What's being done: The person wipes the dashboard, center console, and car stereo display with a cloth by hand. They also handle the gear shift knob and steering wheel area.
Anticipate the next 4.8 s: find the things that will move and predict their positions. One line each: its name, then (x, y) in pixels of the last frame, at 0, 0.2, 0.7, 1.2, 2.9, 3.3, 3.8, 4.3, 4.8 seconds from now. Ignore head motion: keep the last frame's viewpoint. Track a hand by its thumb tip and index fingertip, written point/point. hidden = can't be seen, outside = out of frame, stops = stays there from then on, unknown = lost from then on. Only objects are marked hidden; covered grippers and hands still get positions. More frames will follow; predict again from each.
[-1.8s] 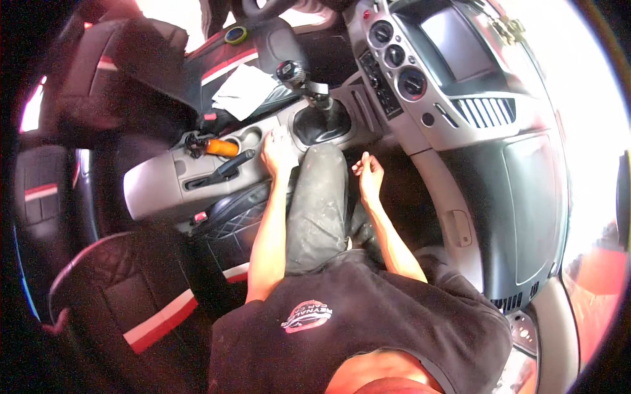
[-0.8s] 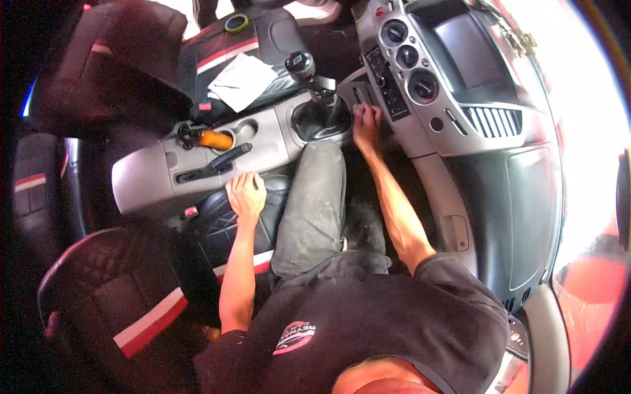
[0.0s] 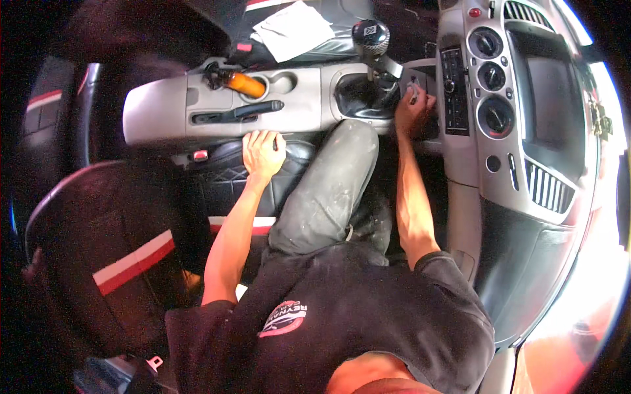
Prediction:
small crumpled grey-white rag: (413, 94) (414, 92) (419, 94) (429, 88) (425, 87) (421, 93) (402, 89) (405, 94) (406, 119)
large white cloth: (293, 31) (293, 31) (293, 31) (293, 31) (293, 31) (293, 31) (277, 29) (271, 62) (264, 162)
left hand: (280, 136)/(276, 138) (282, 134)/(273, 140) (281, 134)/(277, 128) (286, 154)/(277, 139) (200, 199)/(191, 213) (212, 173)/(219, 169) (284, 34)/(270, 12) (250, 56)/(257, 51) (261, 183)/(262, 163)
right hand: (408, 89)/(414, 86) (408, 88)/(415, 87) (411, 85)/(420, 87) (414, 83)/(425, 84) (411, 83)/(421, 83) (411, 85)/(421, 85) (395, 82)/(403, 82) (408, 87)/(415, 87) (415, 119)/(415, 118)

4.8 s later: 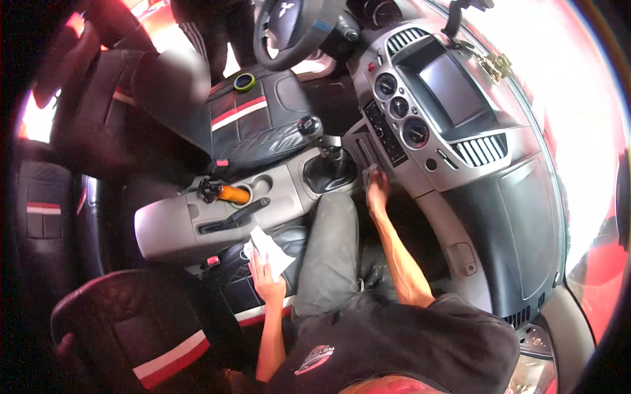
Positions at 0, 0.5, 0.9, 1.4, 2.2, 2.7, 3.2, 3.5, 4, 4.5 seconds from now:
small crumpled grey-white rag: (370, 176) (269, 133) (279, 122) stops
large white cloth: (269, 252) (269, 249) (261, 250) (398, 218) (521, 118) (550, 226) (483, 192) (519, 262) (464, 154) (421, 81)
left hand: (272, 272)/(267, 254) (272, 267)/(266, 251) (264, 265)/(257, 254) (354, 270)/(352, 235) (262, 269)/(258, 252) (261, 269)/(255, 252) (260, 268)/(257, 251) (261, 267)/(257, 250) (258, 260)/(258, 251) (253, 231)/(251, 230)
right hand: (374, 172)/(375, 171) (264, 144)/(271, 121) (284, 228)/(283, 211) (404, 223)/(397, 203) (524, 111)/(529, 106) (542, 218)/(544, 218) (466, 211)/(479, 204) (500, 244)/(508, 244) (435, 176)/(455, 142) (397, 80)/(406, 67)

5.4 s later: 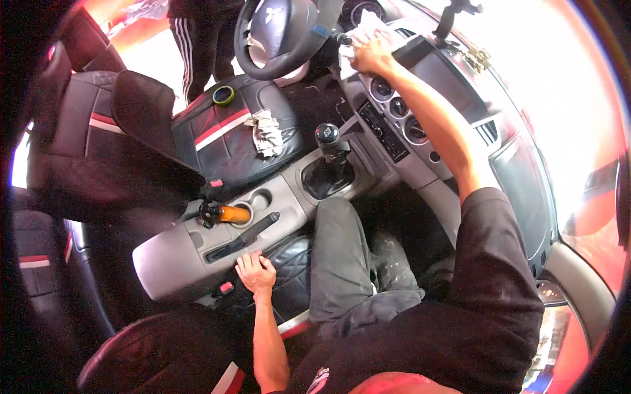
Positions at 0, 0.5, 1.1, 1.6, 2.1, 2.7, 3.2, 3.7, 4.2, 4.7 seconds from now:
large white cloth: (367, 41) (374, 36) (371, 28) (332, 50) (338, 53) (342, 49) (344, 44) (351, 44) (341, 40) (334, 45)
right hand: (350, 58)/(353, 42) (362, 50)/(369, 47) (367, 36)/(370, 26) (327, 37)/(337, 36) (339, 36)/(345, 33) (330, 41)/(330, 34) (330, 41)/(337, 37) (349, 41)/(350, 42) (334, 41)/(337, 38) (329, 43)/(331, 51)

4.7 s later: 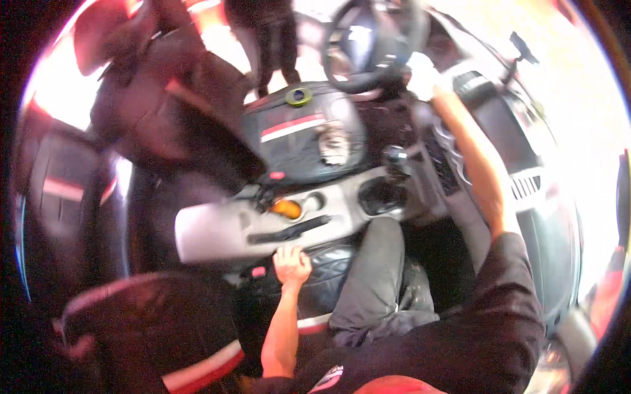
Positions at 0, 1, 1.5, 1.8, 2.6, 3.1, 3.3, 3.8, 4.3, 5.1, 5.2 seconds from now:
large white cloth: (422, 75) (415, 72) (418, 80) (436, 68) (522, 169) (378, 266) (387, 253) (414, 281) (421, 280) (424, 136) (425, 115)
left hand: (303, 255)/(300, 250) (301, 253)/(299, 249) (301, 254)/(299, 251) (304, 252)/(302, 249) (304, 248)/(303, 247) (361, 251)/(359, 237) (402, 277)/(403, 258) (409, 270)/(411, 259) (424, 279)/(426, 257) (433, 127)/(425, 122) (423, 115)/(417, 117)
right hand: (418, 72)/(418, 80) (400, 67)/(401, 72) (408, 69)/(406, 73) (422, 63)/(419, 69) (555, 173)/(531, 153) (369, 271)/(371, 247) (380, 259)/(390, 242) (403, 273)/(409, 263) (428, 259)/(412, 252) (547, 284)/(560, 274) (539, 283)/(557, 273)

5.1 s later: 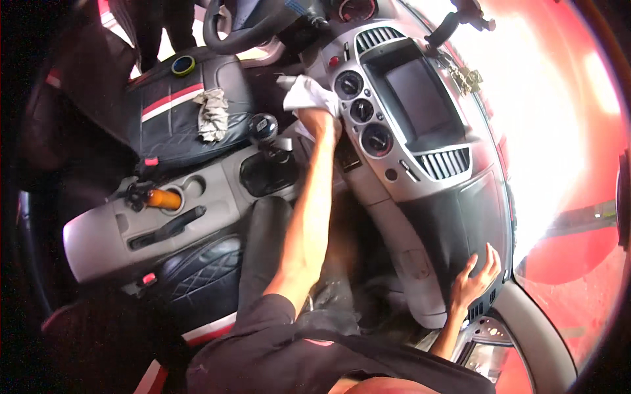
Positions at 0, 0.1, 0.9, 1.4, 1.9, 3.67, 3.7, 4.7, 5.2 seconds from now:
large white cloth: (311, 98) (314, 75) (334, 189) (336, 184) (330, 179) (324, 183) (318, 183) (384, 181) (425, 243)
left hand: (322, 87)/(312, 83) (311, 75)/(305, 78) (334, 170)/(340, 166) (329, 173)/(338, 169) (314, 175)/(325, 171) (317, 166)/(332, 178) (313, 168)/(328, 183) (377, 163)/(373, 165) (437, 231)/(431, 227)
right hand: (476, 256)/(490, 245) (465, 255)/(486, 243) (460, 247)/(484, 236) (464, 248)/(487, 236) (464, 248)/(487, 237) (455, 245)/(482, 236) (453, 243)/(481, 234) unknown

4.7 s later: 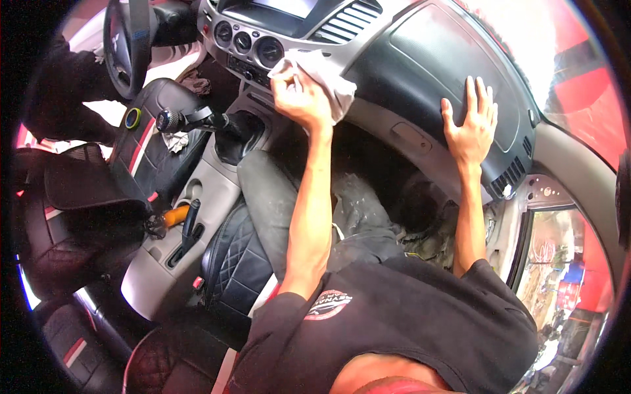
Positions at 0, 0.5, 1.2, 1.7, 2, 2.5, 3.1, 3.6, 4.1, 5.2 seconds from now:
large white cloth: (319, 81) (395, 114) (488, 140) stops
left hand: (301, 71)/(298, 74) (399, 95)/(391, 94) (314, 71)/(309, 71) (315, 71)/(309, 71) (313, 71)/(308, 71) (313, 70)/(308, 72) (314, 65)/(309, 65) (321, 65)/(317, 65) (280, 73)/(283, 71) (291, 60)/(288, 60)

